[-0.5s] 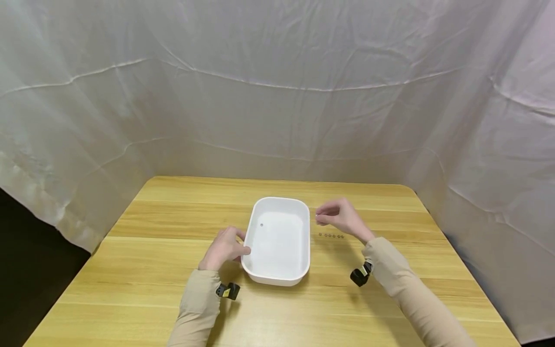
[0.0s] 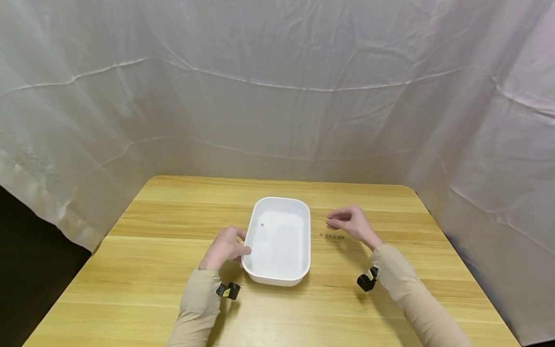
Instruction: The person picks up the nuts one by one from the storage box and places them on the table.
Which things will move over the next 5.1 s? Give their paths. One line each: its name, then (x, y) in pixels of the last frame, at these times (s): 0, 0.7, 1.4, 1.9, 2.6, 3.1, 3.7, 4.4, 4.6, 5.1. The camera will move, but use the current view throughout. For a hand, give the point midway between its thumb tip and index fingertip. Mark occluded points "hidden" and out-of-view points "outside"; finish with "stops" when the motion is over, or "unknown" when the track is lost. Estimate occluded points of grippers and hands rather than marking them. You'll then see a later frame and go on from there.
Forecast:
small metal nut: (327, 222) (341, 227) (348, 231) (349, 234) stops
right hand: (328, 220) (343, 224) (351, 228) (351, 231) stops

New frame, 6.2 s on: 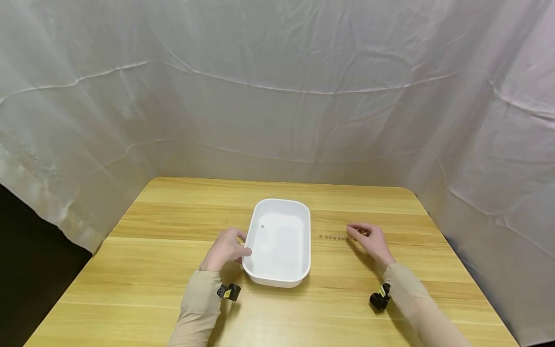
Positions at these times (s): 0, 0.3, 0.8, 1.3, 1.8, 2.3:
right hand: (349, 227) (345, 225) (335, 221) (323, 221) (311, 223) unknown

